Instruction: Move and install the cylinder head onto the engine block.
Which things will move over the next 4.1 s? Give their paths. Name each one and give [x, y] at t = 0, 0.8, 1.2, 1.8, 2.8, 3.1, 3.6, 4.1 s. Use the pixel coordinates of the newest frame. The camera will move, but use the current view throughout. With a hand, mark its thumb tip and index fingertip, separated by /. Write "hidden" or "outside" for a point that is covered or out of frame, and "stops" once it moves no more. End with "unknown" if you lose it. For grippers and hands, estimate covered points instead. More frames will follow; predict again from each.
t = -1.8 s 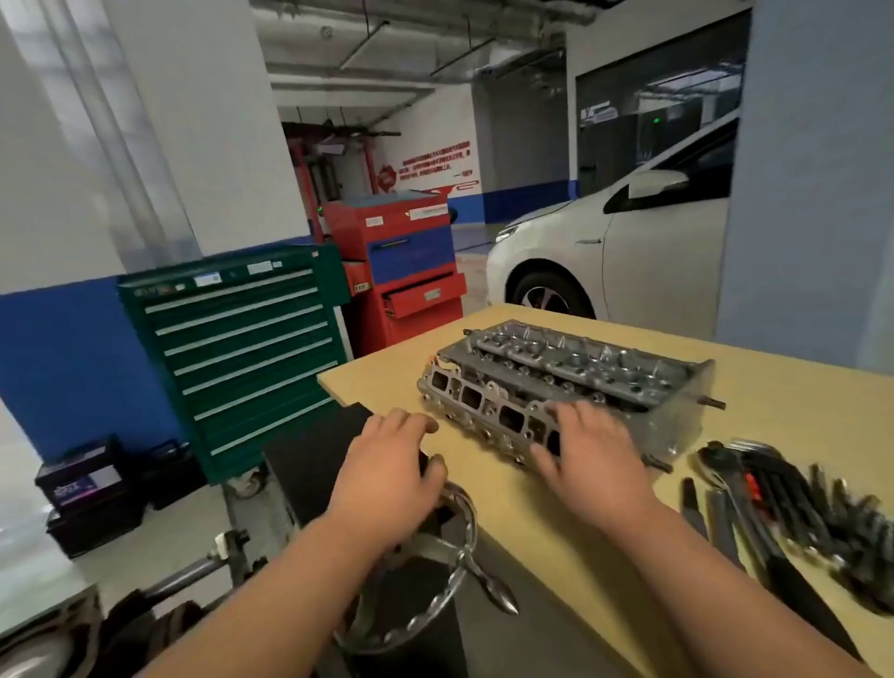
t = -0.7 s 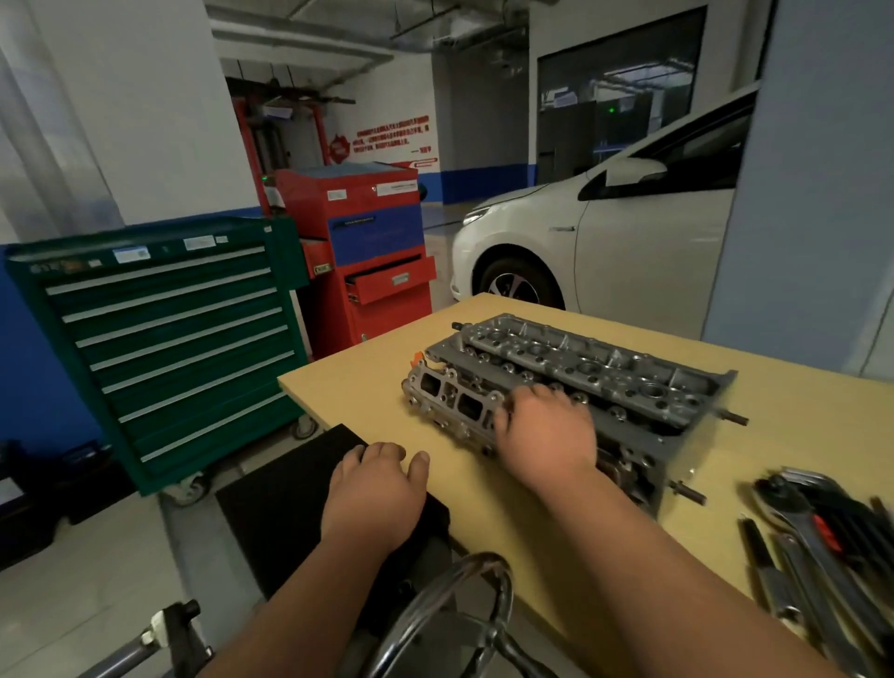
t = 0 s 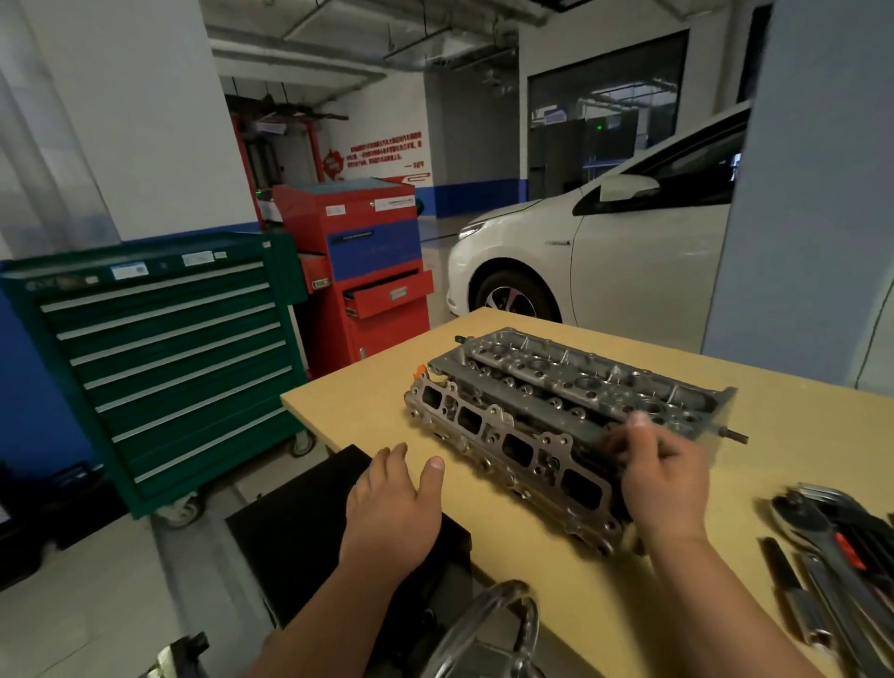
gray metal cylinder head: [566, 419] [510, 419] [544, 430] [560, 431] [544, 445] [549, 460] [565, 466] [566, 408]
left hand: [430, 454]/[400, 436] [493, 451]/[454, 405] [539, 443]/[510, 413] [467, 451]/[458, 470] [492, 439]/[453, 454] [474, 432]/[409, 432] [441, 451]/[439, 455] [444, 355]/[423, 360]
right hand: [639, 408]/[609, 451] [615, 416]/[611, 420] [651, 450]/[644, 446] [577, 472]/[605, 511] [651, 345]/[653, 355] [604, 343]/[622, 338] [589, 350]/[617, 364] [635, 307]/[664, 331]

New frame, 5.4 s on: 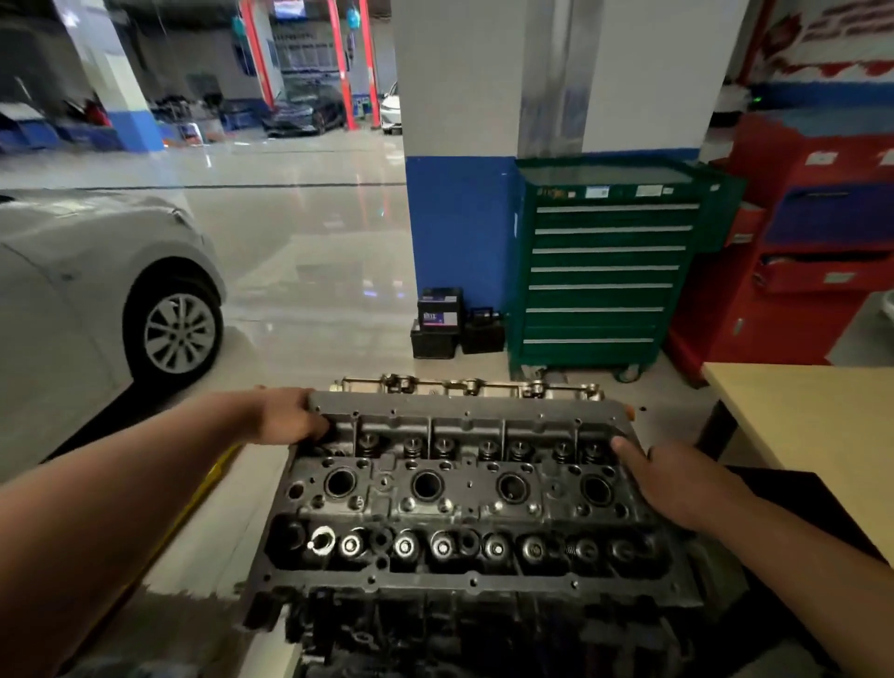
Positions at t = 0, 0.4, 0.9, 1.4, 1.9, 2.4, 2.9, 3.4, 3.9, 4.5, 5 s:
gray metal cylinder head: [471, 496] [468, 521] [465, 531] [458, 539] [454, 519] [451, 532] [439, 529] [444, 513] [445, 508] [447, 528] [442, 532]
left hand: [321, 434]/[321, 437] [312, 373]/[315, 353] [335, 515]/[328, 489] [297, 521]/[304, 501] [288, 517]/[305, 500] [286, 537]/[299, 553] [288, 536]/[295, 545] [285, 504]/[295, 525] [288, 502]/[297, 525] [283, 525]/[295, 548] [276, 536]/[291, 551]
right hand: [610, 436]/[647, 489] [588, 474]/[623, 528] [604, 468]/[642, 481] [592, 482]/[618, 501] [589, 467]/[604, 486] [584, 467]/[597, 486] [585, 468]/[593, 484] [580, 451]/[604, 462] [582, 447]/[602, 458] [594, 465]/[609, 478] [590, 467]/[605, 474]

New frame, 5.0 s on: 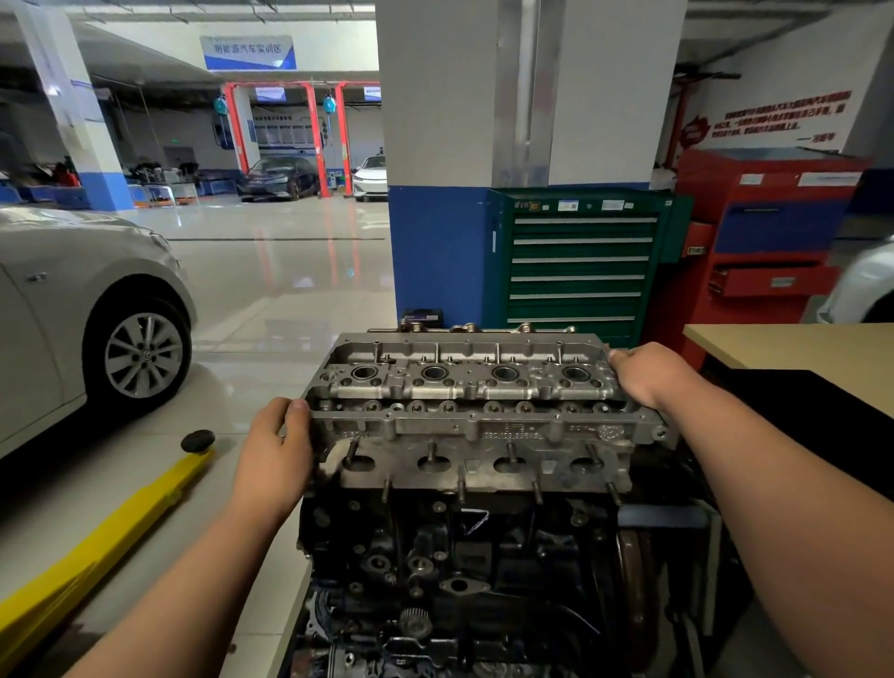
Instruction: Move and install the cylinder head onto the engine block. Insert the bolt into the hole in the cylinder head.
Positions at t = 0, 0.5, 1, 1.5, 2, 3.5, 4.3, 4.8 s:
gray metal cylinder head: [471, 411] [471, 410] [466, 411] [462, 408] [442, 404] hidden [443, 404] [443, 404]
bunch of long steel bolts: hidden hidden hidden hidden hidden outside outside [556, 308]
left hand: [299, 397]/[313, 422] [302, 392]/[314, 416] [304, 396]/[314, 420] [308, 395]/[314, 422] [315, 397]/[315, 429] outside outside [590, 273]/[599, 311]
right hand: [611, 349]/[623, 367] [618, 345]/[620, 370] [620, 349]/[621, 368] [624, 340]/[622, 362] [630, 381]/[630, 366] outside outside [618, 254]/[593, 263]

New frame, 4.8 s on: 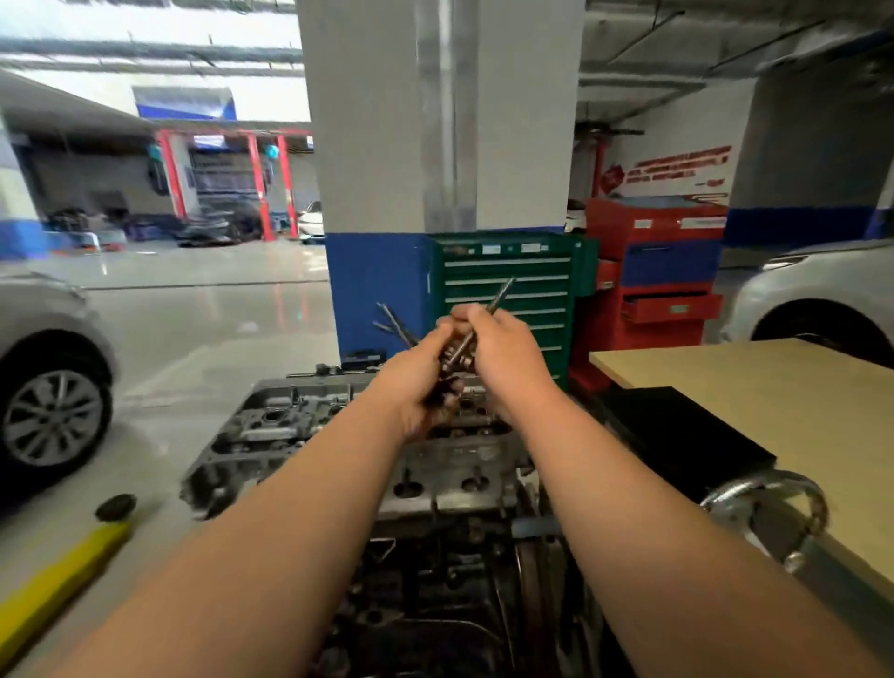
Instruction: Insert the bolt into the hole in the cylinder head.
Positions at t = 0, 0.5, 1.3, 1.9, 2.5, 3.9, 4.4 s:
bunch of long steel bolts: [426, 352] [423, 375] [429, 380] stops
single long steel bolt: [478, 323] [507, 400] [490, 400] [490, 395] [497, 415] hidden [502, 421]
left hand: [452, 322]/[462, 353] [433, 372]/[437, 392] [440, 377]/[444, 390] stops
right hand: [471, 307]/[451, 314] [524, 386]/[515, 395] [491, 390]/[491, 400] [495, 383]/[486, 390] [497, 413]/[504, 414] [488, 400]/[513, 403] [514, 376]/[518, 381]

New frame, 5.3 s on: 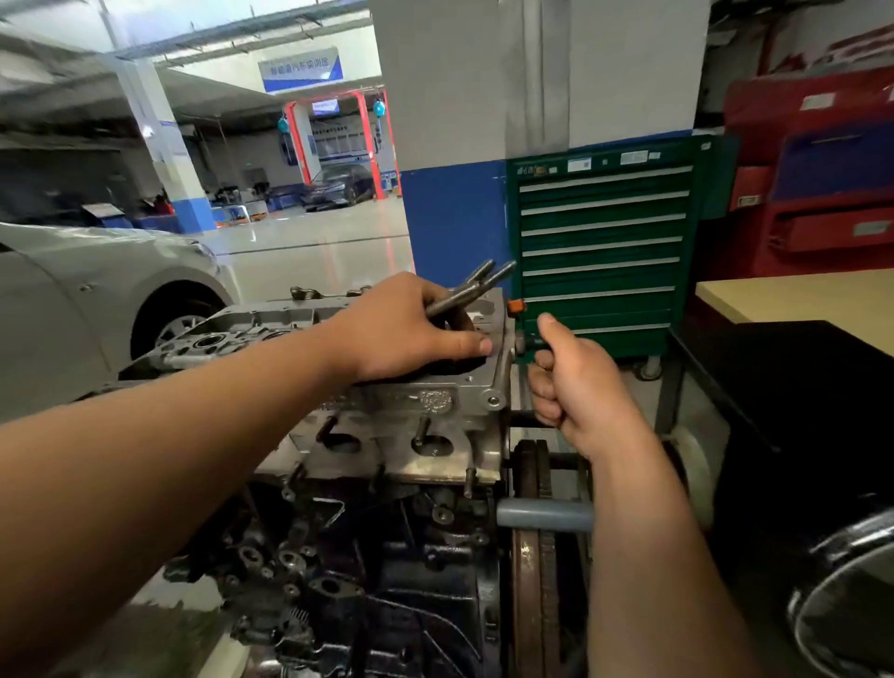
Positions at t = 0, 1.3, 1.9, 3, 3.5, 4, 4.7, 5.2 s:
gray metal cylinder head: [328, 391] [338, 369] [353, 375] [301, 385] stops
bunch of long steel bolts: [454, 298] [404, 257] [427, 275] [398, 275] [409, 273] stops
left hand: [497, 343]/[465, 345] [441, 291]/[436, 297] [462, 307]/[468, 315] [419, 281]/[419, 307] [413, 284]/[420, 304] stops
right hand: [537, 316]/[546, 358] [515, 251]/[491, 305] [530, 281]/[506, 325] [458, 340]/[470, 344] [474, 339]/[468, 336] [455, 340]/[480, 340] [464, 335]/[464, 328] [464, 330]/[470, 325]

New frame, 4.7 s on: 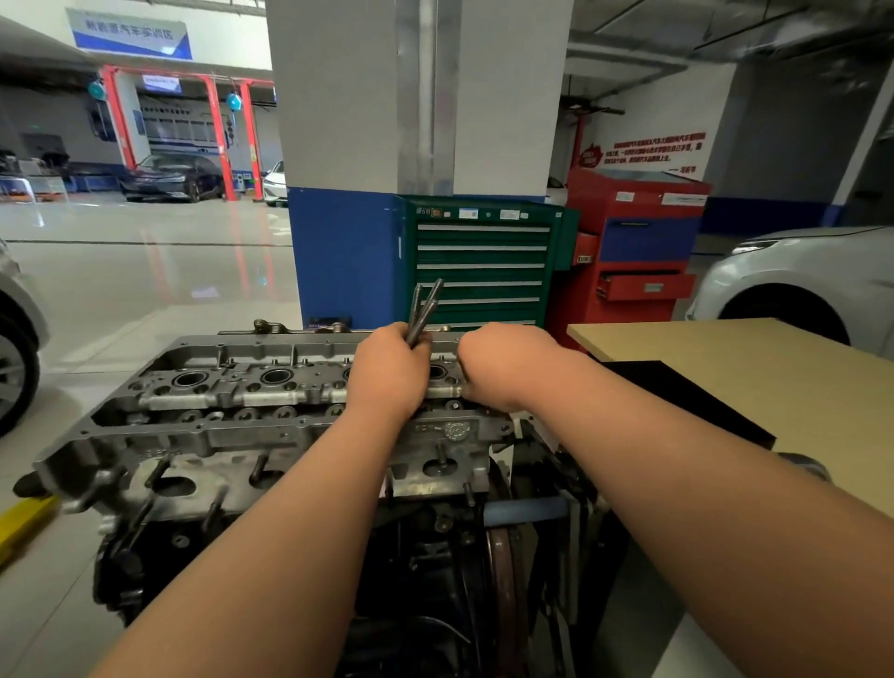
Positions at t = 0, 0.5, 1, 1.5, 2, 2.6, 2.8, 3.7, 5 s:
gray metal cylinder head: [293, 422] [293, 422] [293, 422] [293, 422] [299, 424] [314, 420] [319, 420] [326, 419] [330, 417]
bunch of long steel bolts: [419, 320] [419, 320] [420, 321] [421, 323] [325, 313] [170, 374] [173, 378] [182, 372] [188, 372]
left hand: [421, 333]/[422, 352] [419, 333]/[423, 351] [422, 332]/[423, 350] [419, 335]/[419, 352] [331, 317]/[332, 333] [189, 362]/[169, 395] [183, 368]/[171, 394] [174, 381]/[176, 385] [170, 388]/[183, 382]
right hand: [470, 375]/[473, 370] [470, 371]/[482, 369] [483, 378]/[475, 373] [487, 387]/[481, 380] [500, 334]/[510, 335] [504, 372]/[497, 349] [509, 370]/[497, 351] [484, 373]/[487, 379] [485, 377]/[480, 382]

